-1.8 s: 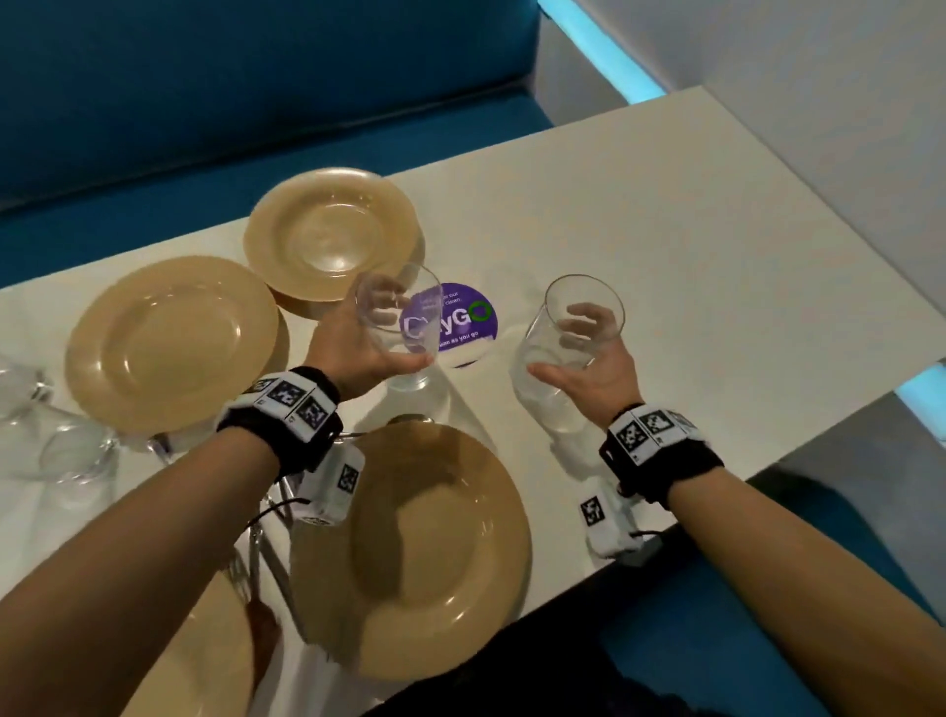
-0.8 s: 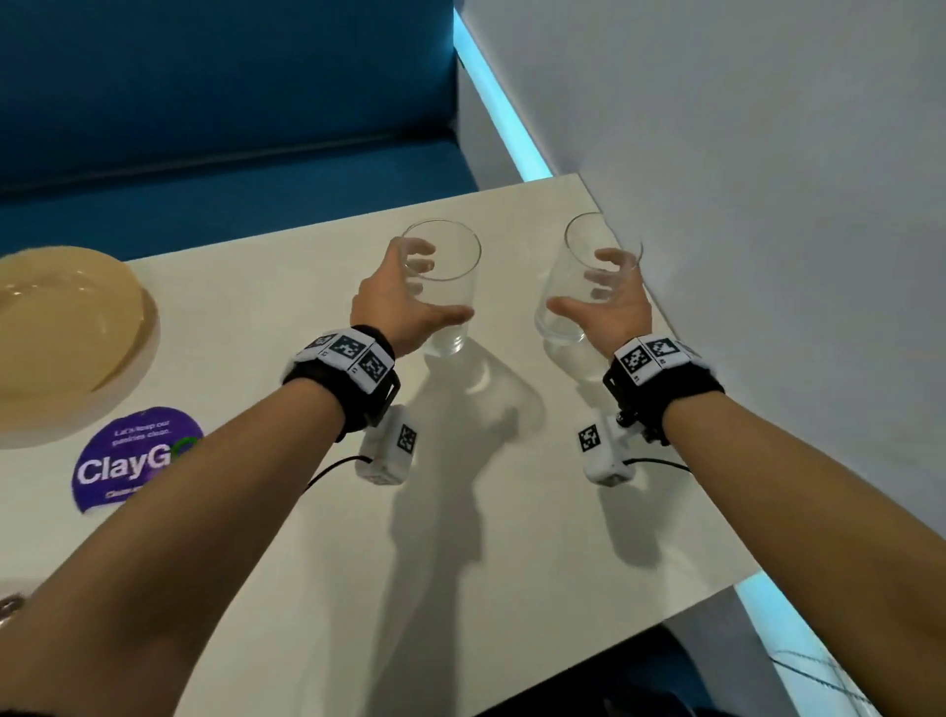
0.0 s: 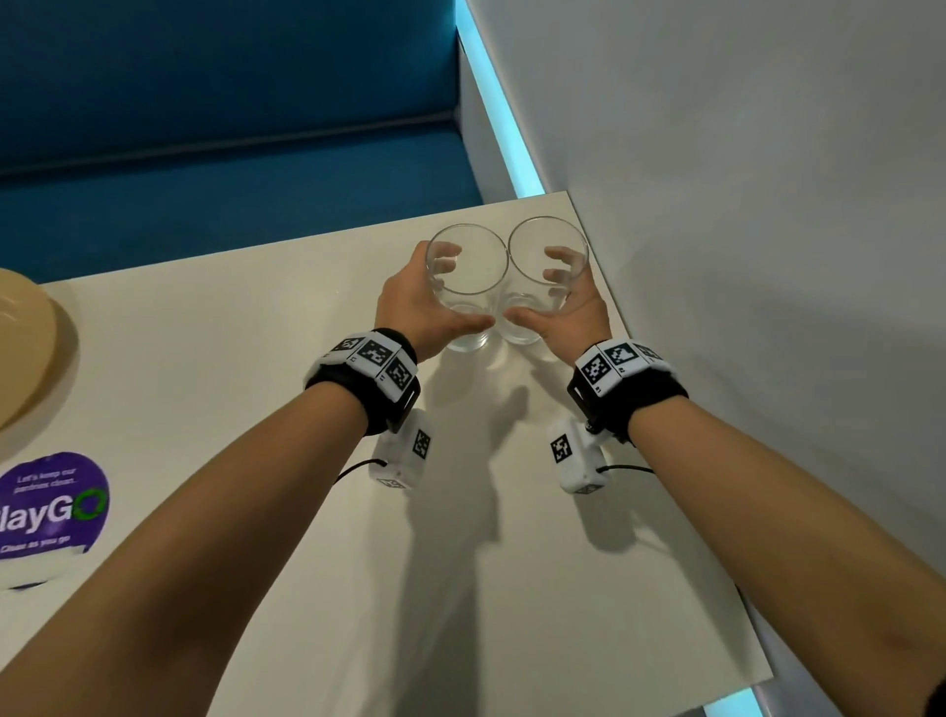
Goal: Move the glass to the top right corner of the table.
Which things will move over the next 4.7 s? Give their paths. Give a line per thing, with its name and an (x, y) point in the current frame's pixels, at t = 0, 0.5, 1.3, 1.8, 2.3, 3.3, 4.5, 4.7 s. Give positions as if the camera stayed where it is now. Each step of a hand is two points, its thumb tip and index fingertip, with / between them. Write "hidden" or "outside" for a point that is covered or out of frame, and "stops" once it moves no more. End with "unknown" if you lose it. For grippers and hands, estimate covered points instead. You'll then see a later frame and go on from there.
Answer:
clear drinking glass: (540, 278) (544, 278) hidden hidden hidden (556, 260) stops
clear drinking glass: outside outside outside outside outside outside (478, 368) (492, 355)
clear drinking glass: outside outside outside outside outside outside (544, 387) (548, 370)
left hand: (497, 318)/(456, 257) (483, 339)/(431, 264) outside outside outside outside (494, 420)/(454, 346) (504, 405)/(460, 335)
right hand: (505, 313)/(546, 255) (505, 336)/(567, 296) outside outside outside outside (523, 382)/(583, 325) (523, 369)/(584, 311)

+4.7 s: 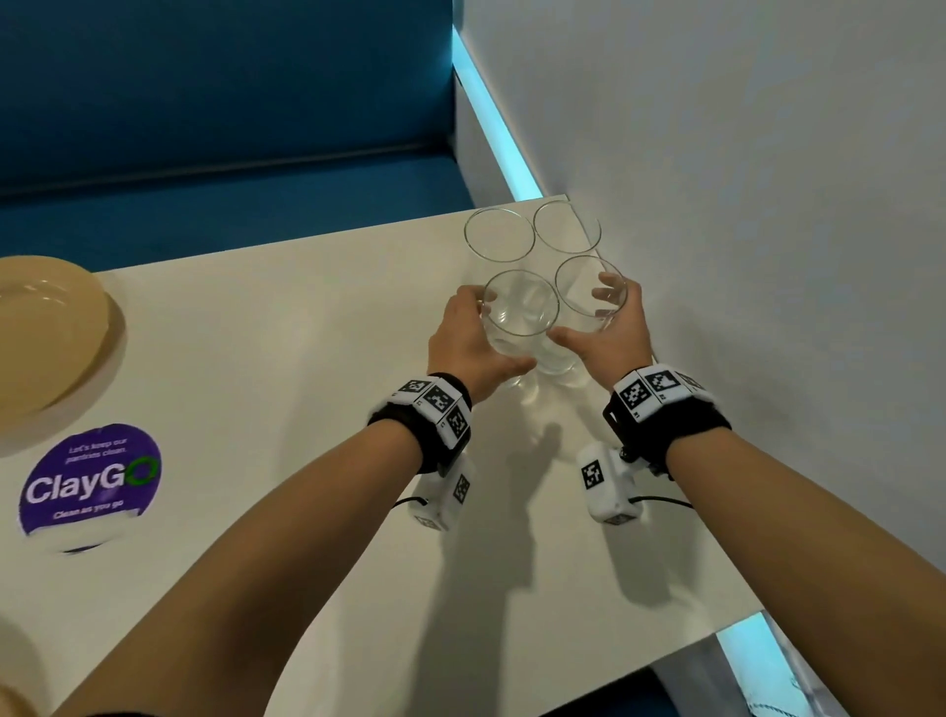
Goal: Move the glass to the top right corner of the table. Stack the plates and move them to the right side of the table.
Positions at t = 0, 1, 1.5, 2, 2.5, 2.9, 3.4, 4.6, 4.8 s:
tan plate: (37, 334) (37, 334) (37, 334) (37, 334) (37, 334) (37, 334) (37, 334) (19, 319) outside
left hand: (536, 359)/(493, 301) outside outside outside outside outside outside outside outside
right hand: (549, 330)/(598, 279) (6, 568)/(64, 503) outside outside outside outside outside outside outside

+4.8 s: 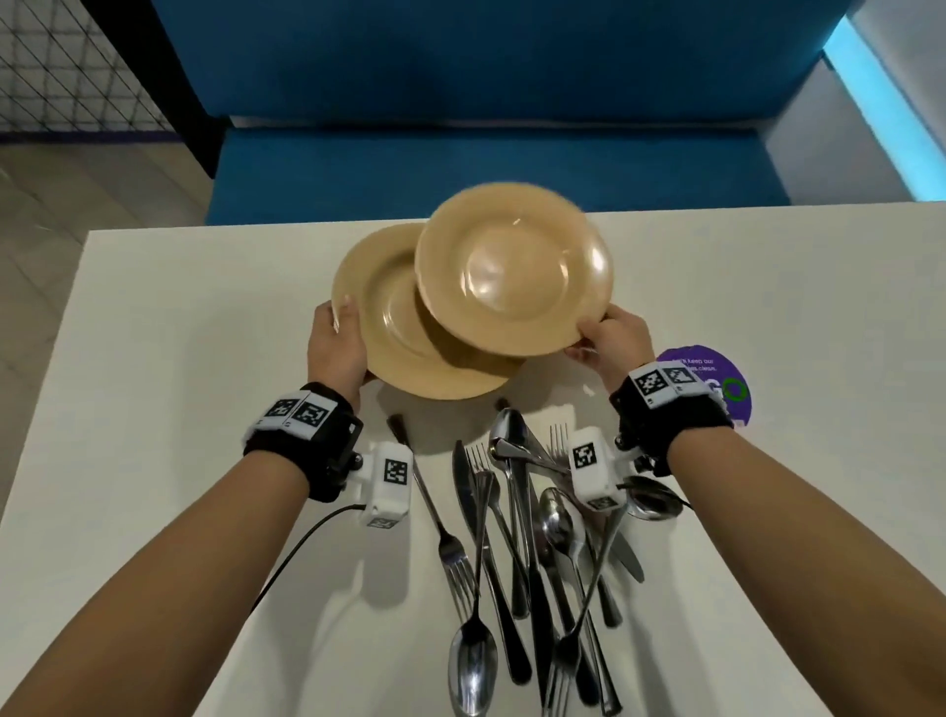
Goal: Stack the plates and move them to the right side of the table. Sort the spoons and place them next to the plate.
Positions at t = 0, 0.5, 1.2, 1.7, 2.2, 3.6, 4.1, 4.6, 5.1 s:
tan plate: (406, 318) (629, 346) outside outside outside hidden hidden hidden hidden
tan plate: (409, 324) (613, 347) outside outside outside hidden hidden hidden hidden
tan plate: (408, 321) (595, 338) outside outside outside hidden hidden hidden hidden
tan plate: (513, 269) (584, 331) outside outside outside hidden hidden hidden hidden
metal spoon: (606, 485) (606, 485) (606, 485) hidden hidden (613, 489) (508, 371) (437, 440) (426, 468)
left hand: (347, 295)/(352, 299) (535, 342)/(493, 286) (881, 425)/(832, 377) outside outside (601, 472)/(592, 455) (504, 374)/(498, 377) (436, 441)/(435, 448) (427, 468)/(428, 469)
right hand: (582, 331)/(574, 316) (659, 375)/(677, 311) outside outside outside (624, 492)/(613, 462) (602, 438)/(593, 428) (508, 492)/(525, 487) (498, 492)/(523, 502)

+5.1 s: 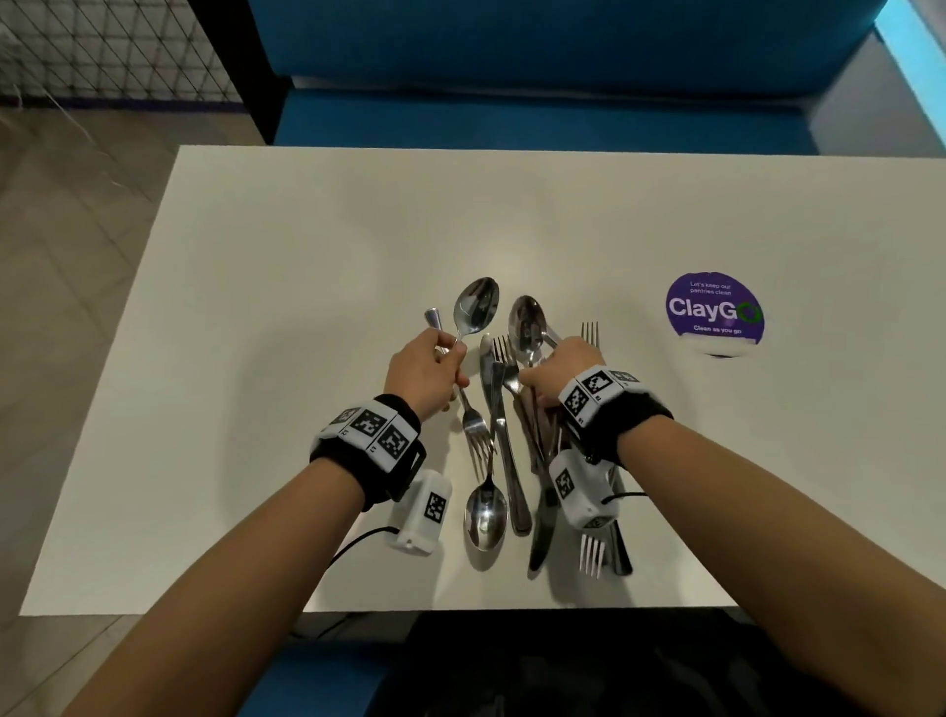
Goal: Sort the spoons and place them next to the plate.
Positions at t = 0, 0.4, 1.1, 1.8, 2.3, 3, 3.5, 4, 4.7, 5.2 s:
metal spoon: (460, 336) (455, 319) (425, 324) (402, 382) (426, 361) (484, 346) (532, 366) (541, 373) (557, 364) (639, 332)
metal spoon: (531, 362) (532, 298) (426, 319) (407, 375) (427, 354) (483, 340) (525, 361) (533, 367) (553, 360) (629, 331)
metal spoon: (488, 480) (488, 480) (488, 477) (471, 471) (497, 331) (484, 339) (523, 359) (531, 365) (551, 359) (624, 330)
metal spoon: (597, 442) (597, 442) (597, 442) (597, 442) (597, 442) (597, 442) (601, 461) (607, 396) (568, 365) (630, 331)
metal fork: (591, 510) (591, 510) (591, 510) (591, 510) (597, 505) (604, 498) (586, 472) stops
left hand: (460, 339)/(460, 344) (458, 332)/(464, 327) (421, 335)/(442, 353) (406, 385)/(425, 395) (427, 359)/(446, 389) (478, 347)/(494, 378) (527, 368)/(539, 395) (536, 374)/(550, 398) (545, 370)/(567, 396) (619, 324)/(641, 372)
right hand: (520, 377)/(542, 385) (522, 323)/(527, 310) (490, 421)/(479, 411) (510, 428)/(498, 432) (495, 389)/(504, 387) (562, 358)/(572, 363) (588, 448)/(614, 453) (602, 407)/(606, 419) (558, 377)/(559, 395) (613, 330)/(616, 366)

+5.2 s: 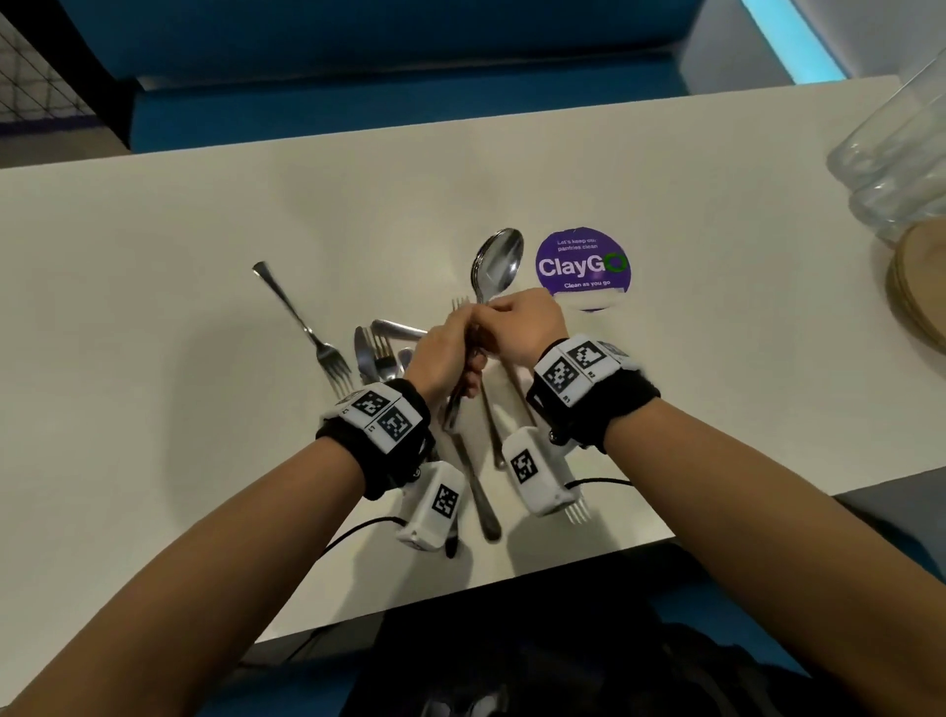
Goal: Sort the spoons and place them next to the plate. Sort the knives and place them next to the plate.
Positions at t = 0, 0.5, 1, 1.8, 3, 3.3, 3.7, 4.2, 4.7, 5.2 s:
metal spoon: (482, 300) (766, 250) (828, 247) (852, 239) hidden hidden hidden hidden hidden hidden
metal spoon: (482, 300) (766, 250) (828, 247) (852, 239) hidden hidden hidden hidden hidden hidden
metal spoon: (482, 300) (766, 250) (828, 247) (852, 239) hidden hidden hidden hidden hidden hidden
metal spoon: (482, 300) (788, 245) (850, 240) (875, 231) hidden hidden hidden hidden hidden hidden
metal table knife: (421, 334) (421, 334) (421, 334) (421, 334) (446, 346) (469, 333) (455, 247) (427, 270) (402, 296) (404, 311)
metal table knife: (470, 470) (470, 470) (470, 470) (470, 470) (470, 470) (470, 470) (470, 470) (469, 446) (454, 440) (457, 434)
left hand: (469, 295)/(497, 340) (776, 288)/(771, 303) (827, 268)/(818, 271) (848, 251)/(883, 249) (438, 330)/(438, 324) (436, 315)/(433, 308) (432, 267)/(425, 260) (420, 305)/(412, 301) (398, 329)/(394, 325) (401, 346)/(398, 342)
right hand: (468, 302)/(478, 338) (747, 247)/(750, 258) (839, 258)/(834, 257) (848, 254)/(840, 254) (467, 356)/(458, 350) (437, 415)/(453, 397) (446, 436)/(473, 403) (452, 447)/(476, 427) (449, 435)/(469, 423) (455, 449)/(464, 437)

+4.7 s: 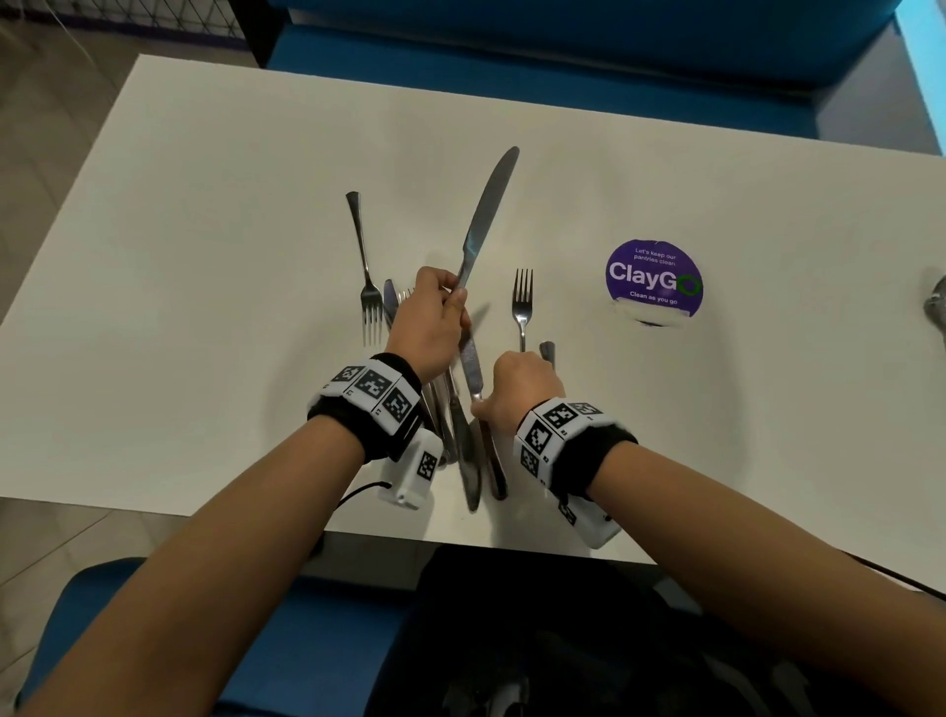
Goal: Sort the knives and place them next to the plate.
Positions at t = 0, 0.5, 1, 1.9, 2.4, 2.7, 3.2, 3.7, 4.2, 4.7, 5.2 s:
metal table knife: (470, 259) (466, 275) (454, 340) (446, 321) (377, 306) (384, 294) (331, 286) (352, 283) (328, 278) (350, 275) (606, 268)
metal table knife: (479, 402) (482, 400) (478, 389) (456, 322) (382, 304) (390, 290) (337, 285) (346, 276) (316, 273) (342, 271) (629, 263)
metal table knife: (461, 429) (461, 429) (461, 429) (461, 429) (458, 417) (470, 413) (459, 255) (383, 292) (364, 280) (385, 280) (611, 277)
metal table knife: (414, 377) (414, 377) (414, 377) (414, 377) (414, 377) (414, 377) (414, 377) (414, 377) (367, 361) (406, 298) (641, 277)
left hand: (459, 284)/(455, 280) (456, 300)/(454, 297) (459, 356)/(455, 361) (433, 340)/(453, 349) (386, 322)/(405, 342) (393, 310)/(411, 331) (346, 305)/(364, 313) (364, 287)/(389, 321) (355, 284)/(357, 316) (382, 294)/(379, 312) (613, 284)/(608, 299)
right hand: (476, 398)/(497, 392) (477, 413)/(489, 404) (474, 407)/(485, 412) (434, 342)/(455, 348) (450, 383)/(433, 375) (457, 391)/(447, 392) (447, 297)/(446, 287) (374, 290)/(390, 320) (386, 376)/(408, 367) (423, 283)/(416, 311) (605, 286)/(598, 300)

